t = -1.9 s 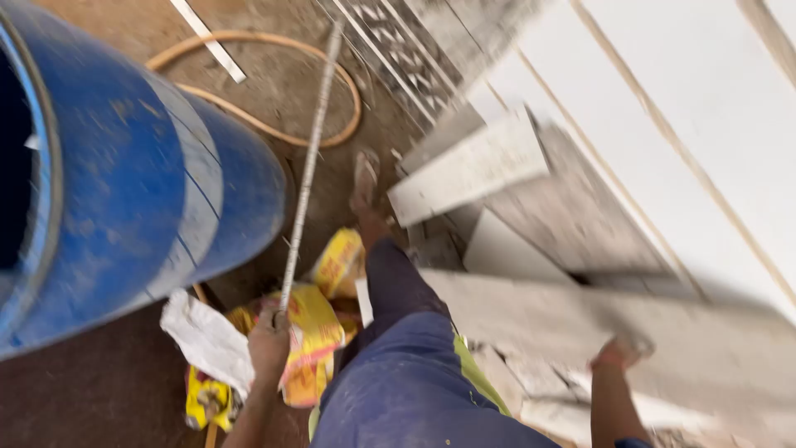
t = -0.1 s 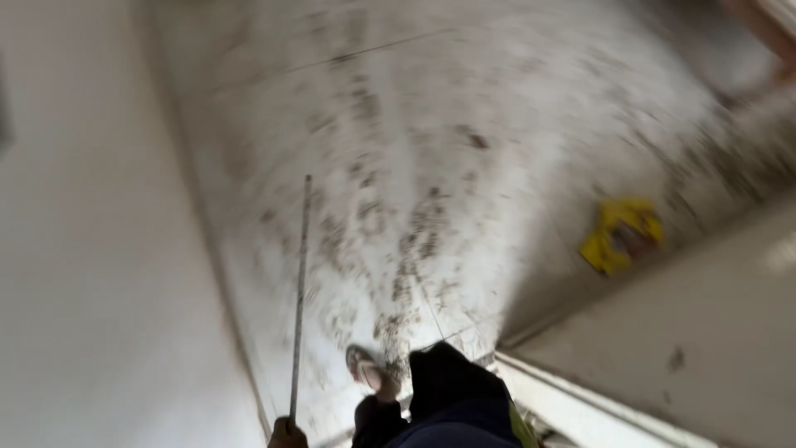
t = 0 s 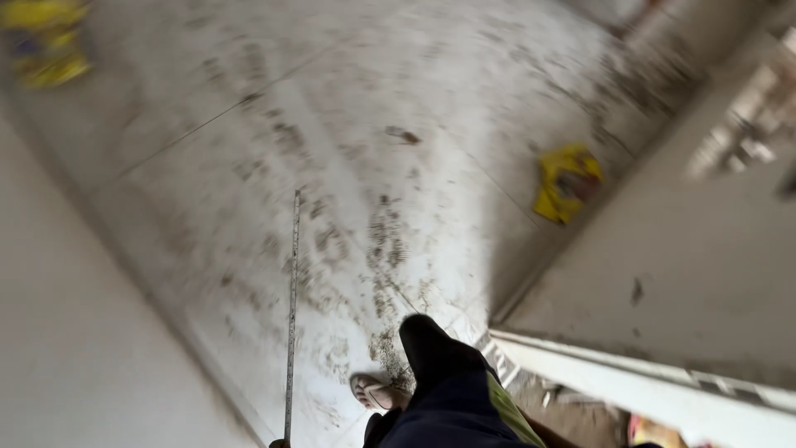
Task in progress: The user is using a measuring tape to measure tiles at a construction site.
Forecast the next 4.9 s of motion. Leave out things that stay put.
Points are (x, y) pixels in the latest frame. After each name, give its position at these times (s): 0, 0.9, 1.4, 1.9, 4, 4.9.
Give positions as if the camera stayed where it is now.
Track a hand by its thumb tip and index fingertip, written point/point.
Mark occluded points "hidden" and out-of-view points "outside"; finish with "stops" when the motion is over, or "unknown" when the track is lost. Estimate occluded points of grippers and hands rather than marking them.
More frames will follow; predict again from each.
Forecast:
metal measuring tape: (292, 310) (345, 84) outside outside hidden outside

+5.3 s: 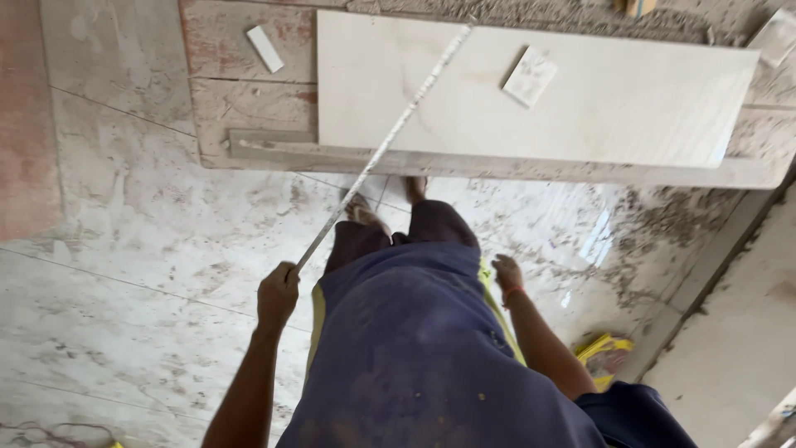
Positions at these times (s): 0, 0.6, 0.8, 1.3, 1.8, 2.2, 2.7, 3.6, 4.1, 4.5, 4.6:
metal measuring tape: (383, 147) (370, 182) (346, 165) (316, 145) (331, 153) (353, 129) (382, 104) (391, 146) (432, 134) (424, 135) (410, 142)
left hand: (291, 268)/(293, 268) (267, 271)/(268, 270) (267, 280)/(270, 279) (256, 277)/(261, 275) (276, 281)/(279, 280) (283, 262)/(286, 262) (316, 256)/(318, 258) (381, 313)/(378, 317) (424, 297)/(420, 303) (429, 306)/(428, 311) (424, 316)/(425, 321)
right hand: (490, 259)/(493, 252) (463, 273)/(469, 264) (455, 287)/(460, 280) (450, 278)/(453, 271) (457, 280)/(459, 274) (467, 279)/(466, 272) (504, 275)/(502, 269) (558, 167)/(567, 158) (597, 165)/(596, 160) (548, 168)/(559, 157) (527, 167)/(536, 155)

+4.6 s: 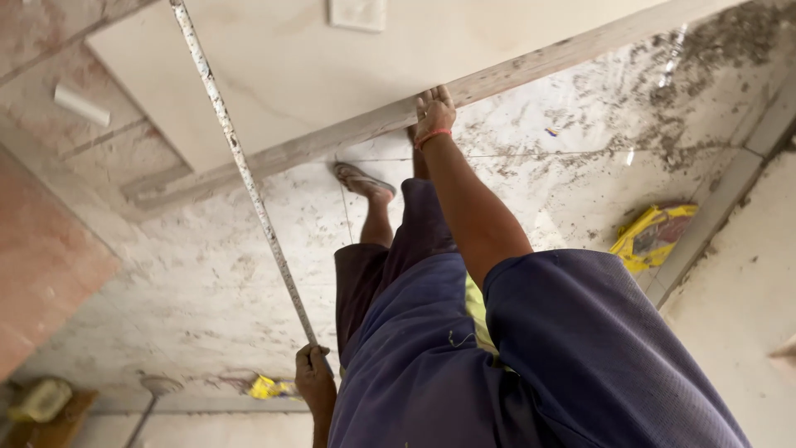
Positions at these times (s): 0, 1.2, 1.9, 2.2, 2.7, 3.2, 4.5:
metal measuring tape: (244, 169) (238, 300) (282, 314) (282, 315) (251, 297) (226, 252) (230, 208)
left hand: (314, 349)/(322, 349) (338, 379)/(344, 375) (355, 357)/(359, 353) (358, 359)/(362, 355) (339, 359)/(344, 353) (325, 346)/(330, 339) (328, 339)/(334, 333)

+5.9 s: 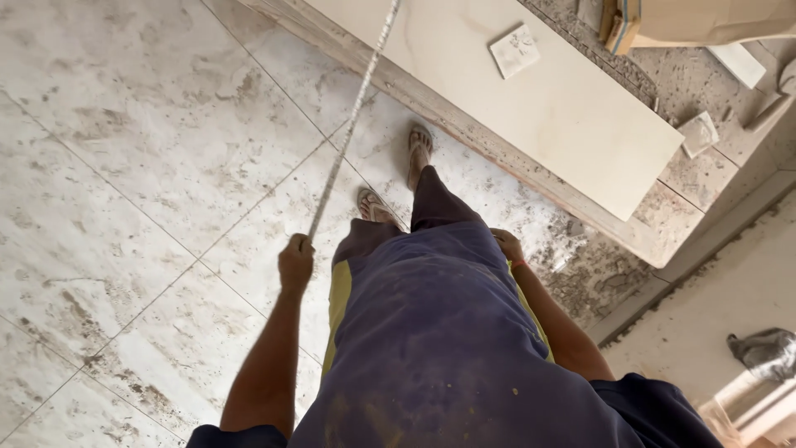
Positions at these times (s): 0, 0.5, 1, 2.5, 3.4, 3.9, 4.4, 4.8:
metal measuring tape: (353, 118) (367, 91) (392, 59) (339, 41) (420, 39) outside (425, 11) (435, 20)
small square white tile piece: (515, 51) (515, 51) (515, 51) (515, 51) (515, 51) (515, 51) (515, 51) (566, 35)
left hand: (306, 241)/(309, 241) (321, 197)/(323, 199) (353, 156)/(355, 159) (348, 151)/(349, 155) (295, 104)/(292, 105) outside outside outside
right hand: (489, 233)/(487, 228) (502, 190)/(501, 186) (513, 160)/(508, 159) (522, 122)/(517, 121) (509, 144)/(508, 139) (470, 126)/(473, 125) (487, 68)/(513, 61) (544, 56)/(577, 44)

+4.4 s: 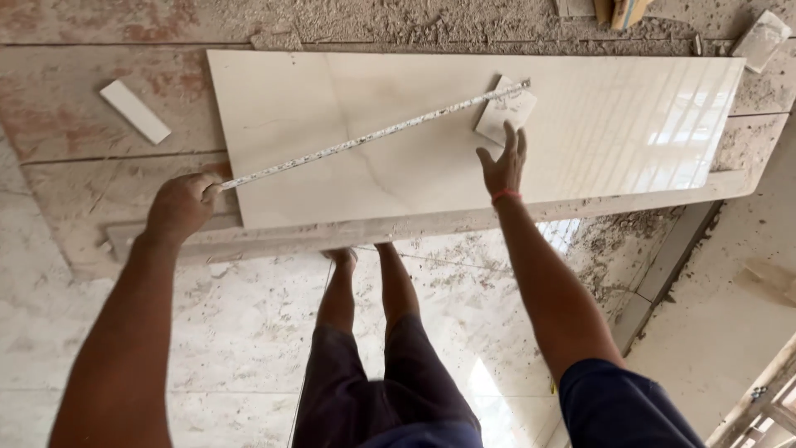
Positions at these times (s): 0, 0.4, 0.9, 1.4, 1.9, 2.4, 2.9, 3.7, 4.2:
metal measuring tape: (373, 136) (388, 131) (371, 150) (364, 170) (363, 171) (368, 171) (365, 170) (373, 162) (370, 161)
small square white tile piece: (506, 111) (553, 44) (543, 45) (543, 45) hidden hidden hidden hidden hidden
left hand: (216, 186)/(215, 184) (223, 179)/(223, 177) (228, 177)/(225, 176) (230, 175)/(226, 173) (232, 173)/(228, 171) (229, 173)/(225, 172) (228, 174)/(226, 168) (226, 171)/(219, 171) (219, 175)/(213, 172)
right hand: (479, 149)/(506, 124) (533, 79)/(572, 47) (471, 136)/(469, 124) (484, 168)/(483, 167) (485, 171)/(483, 166) (487, 169)/(491, 164) (483, 171)/(487, 166) (514, 160)/(516, 149) (518, 150)/(516, 149)

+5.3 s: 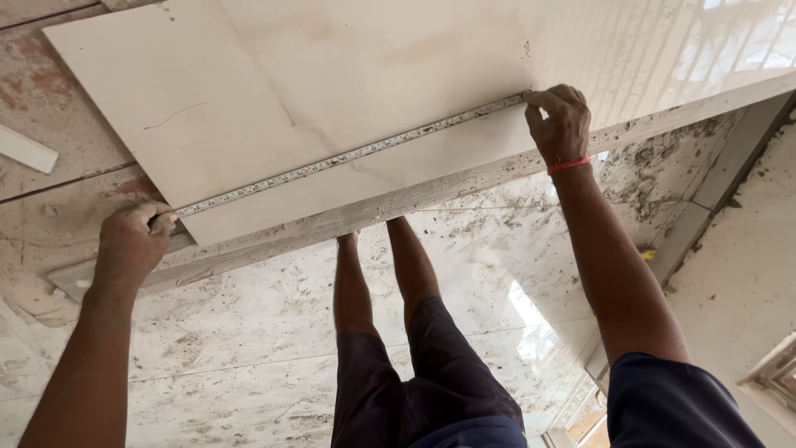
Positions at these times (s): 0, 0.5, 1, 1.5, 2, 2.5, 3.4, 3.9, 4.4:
metal measuring tape: (351, 156) (340, 127) (334, 116) (359, 163) (369, 192) (365, 190) (360, 172) (361, 163) (329, 136)
left hand: (169, 218)/(168, 215) (141, 190)/(143, 191) (135, 183)/(135, 185) (171, 229)/(171, 229) (198, 252)/(194, 251) (189, 251)/(186, 253) (172, 230)/(171, 229) (161, 221)/(161, 227) (134, 192)/(132, 199)
right hand: (534, 97)/(530, 99) (535, 68)/(534, 73) unknown

